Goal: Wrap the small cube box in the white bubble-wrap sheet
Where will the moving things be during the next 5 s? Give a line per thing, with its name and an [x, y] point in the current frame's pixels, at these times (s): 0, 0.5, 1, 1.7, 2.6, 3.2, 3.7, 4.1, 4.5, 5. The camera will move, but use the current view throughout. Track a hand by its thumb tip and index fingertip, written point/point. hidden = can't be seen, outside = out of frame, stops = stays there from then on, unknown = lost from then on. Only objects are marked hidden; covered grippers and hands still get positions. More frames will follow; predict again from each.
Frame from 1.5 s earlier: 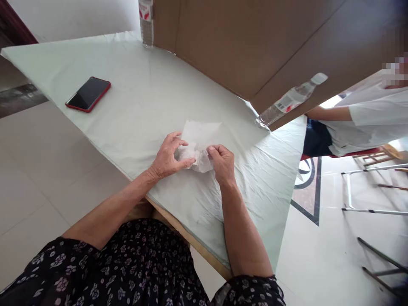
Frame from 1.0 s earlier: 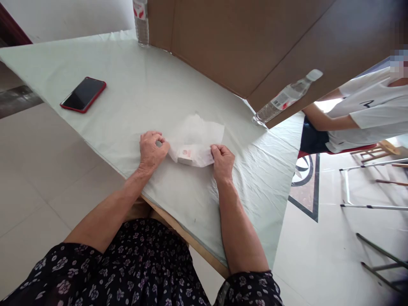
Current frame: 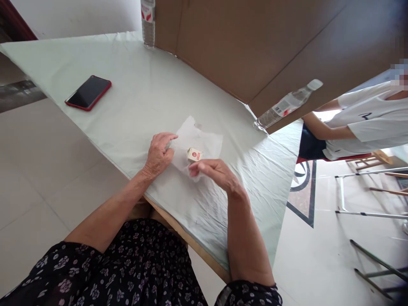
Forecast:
small cube box with red logo: [194, 155] [194, 156] [237, 165] [237, 167] [235, 166] [190, 156] stops
white bubble-wrap sheet: [196, 148] [193, 154] [190, 156] [190, 156] [190, 156] [190, 156] [190, 156] [190, 156] [192, 146] [193, 145]
left hand: [168, 151]/[178, 137] [176, 164]/[180, 149] [172, 166]/[178, 151] [168, 163]/[177, 149] [176, 174]/[181, 150] [176, 174]/[181, 148] [167, 182]/[178, 164] [171, 170]/[174, 172] [182, 157]/[185, 154] [189, 150]/[187, 150]
right hand: [197, 163]/[191, 171] [193, 162]/[195, 150] [232, 168]/[242, 158] [184, 174]/[189, 155] [231, 169]/[238, 158] [189, 164]/[191, 147] [189, 165]/[192, 148] [191, 164]/[196, 145] [197, 157]/[197, 160] [196, 153]/[198, 156]

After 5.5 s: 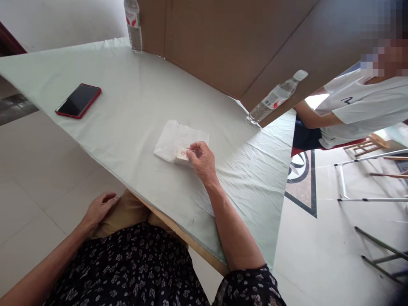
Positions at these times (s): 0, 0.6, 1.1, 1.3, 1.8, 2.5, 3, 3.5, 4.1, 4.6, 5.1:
left hand: [120, 195]/[118, 195] [119, 206]/[117, 211] [118, 202]/[120, 209] [120, 203]/[122, 210] [117, 213]/[107, 224] [184, 153]/[181, 149] [180, 153]/[177, 155] [183, 151]/[178, 153] [182, 152]/[180, 150] stops
right hand: [189, 151]/[190, 148] [187, 150]/[187, 151] [188, 150]/[186, 151] [187, 149]/[186, 150] [187, 149]/[186, 149] [192, 152]/[191, 152] [190, 154]/[193, 152] [194, 150]/[195, 153] [197, 147]/[199, 151] [191, 152]/[190, 151] [185, 156]/[181, 154]

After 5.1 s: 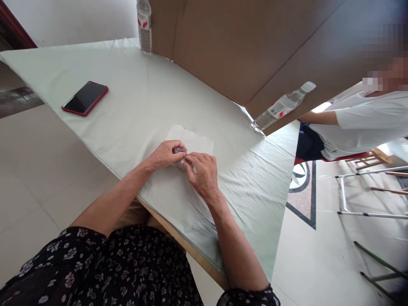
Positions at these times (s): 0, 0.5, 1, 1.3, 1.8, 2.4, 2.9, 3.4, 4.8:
white bubble-wrap sheet: [189, 147] [187, 147] [187, 148] [192, 149] [196, 149] [197, 150] [197, 154] [198, 151] [193, 146]
left hand: [185, 155]/[185, 155] [168, 148]/[168, 146] [172, 152]/[166, 148] [173, 152]/[169, 153] [180, 152]/[178, 151] [181, 158]/[188, 161] [185, 159]/[192, 160] [183, 160]/[189, 162] [189, 160]/[193, 153]
right hand: [188, 161]/[185, 159] [184, 162]/[179, 157] [182, 162]/[179, 158] [182, 161]/[179, 158] [183, 164]/[182, 160] [193, 164]/[188, 166] [213, 167]/[217, 163] [200, 161]/[213, 151] [193, 168]/[194, 145]

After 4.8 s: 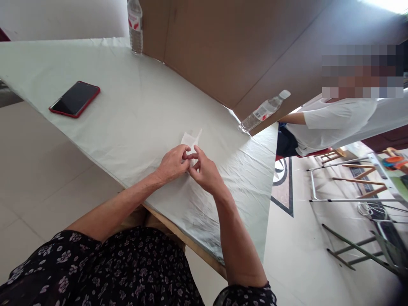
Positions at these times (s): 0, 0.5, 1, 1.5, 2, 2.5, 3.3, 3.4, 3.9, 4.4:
white bubble-wrap sheet: [191, 147] [190, 148] [189, 149] [190, 148] [190, 149] [190, 146] [189, 152] [188, 157] [184, 168] [189, 162]
left hand: [186, 161]/[190, 153] [185, 161]/[194, 155] [185, 162]/[190, 159] [185, 162]/[194, 153] [185, 163]/[192, 159] [185, 163]/[195, 154] [183, 159]/[182, 141] [183, 159]/[184, 142] [180, 168]/[185, 159] [185, 165]/[184, 160]
right hand: [191, 168]/[191, 146] [194, 152]/[194, 139] [196, 148]/[195, 138] [193, 151]/[190, 142] [194, 142]/[196, 141] [190, 140]/[192, 144] [193, 148]/[194, 150] [192, 155]/[192, 156] [189, 172]/[186, 167] [187, 171]/[187, 157]

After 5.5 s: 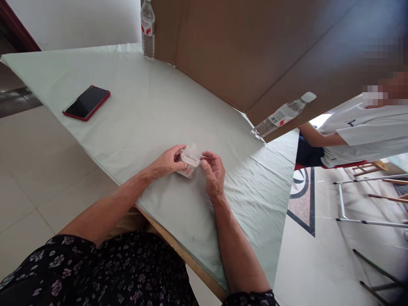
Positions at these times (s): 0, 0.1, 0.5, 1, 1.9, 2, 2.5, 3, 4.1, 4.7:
white bubble-wrap sheet: [189, 162] [189, 162] [186, 164] [187, 165] stops
left hand: [188, 166]/[189, 148] [187, 166]/[189, 148] [185, 170]/[190, 148] [186, 169]/[190, 148] [187, 166]/[187, 147] [188, 166]/[188, 148] [189, 162]/[191, 152] [187, 159]/[190, 154] [180, 172]/[190, 149] [180, 167]/[191, 155]
right hand: [202, 160]/[203, 152] [203, 161]/[201, 157] [194, 162]/[185, 163] [201, 160]/[196, 156] [197, 158]/[196, 152] [195, 155]/[195, 149] [193, 158]/[193, 153] [197, 173]/[198, 164] [184, 176]/[196, 155] [184, 177]/[197, 155]

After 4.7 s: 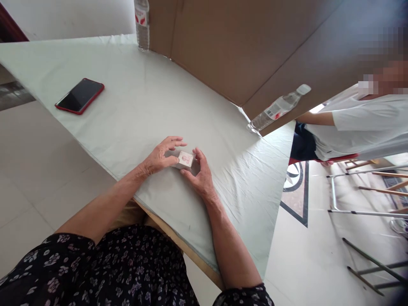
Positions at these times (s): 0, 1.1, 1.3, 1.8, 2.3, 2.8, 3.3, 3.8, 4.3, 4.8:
white bubble-wrap sheet: [185, 161] [185, 161] [185, 161] [185, 161] [184, 160] [185, 161] [183, 156] [189, 153] [189, 151] [187, 155]
left hand: [177, 160]/[188, 148] [175, 165]/[185, 140] [174, 164]/[185, 140] [177, 165]/[186, 142] [176, 165]/[186, 141] [178, 165]/[186, 141] [180, 167]/[189, 144] [183, 166]/[187, 136] [183, 161]/[187, 144] [185, 162]/[188, 143]
right hand: [181, 170]/[194, 148] [197, 162]/[200, 151] [199, 160]/[201, 151] [201, 158]/[200, 152] [201, 157]/[200, 152] [197, 159]/[196, 155] [186, 155]/[183, 158] [200, 129]/[197, 132] [206, 122]/[203, 124] [193, 146]/[194, 153]

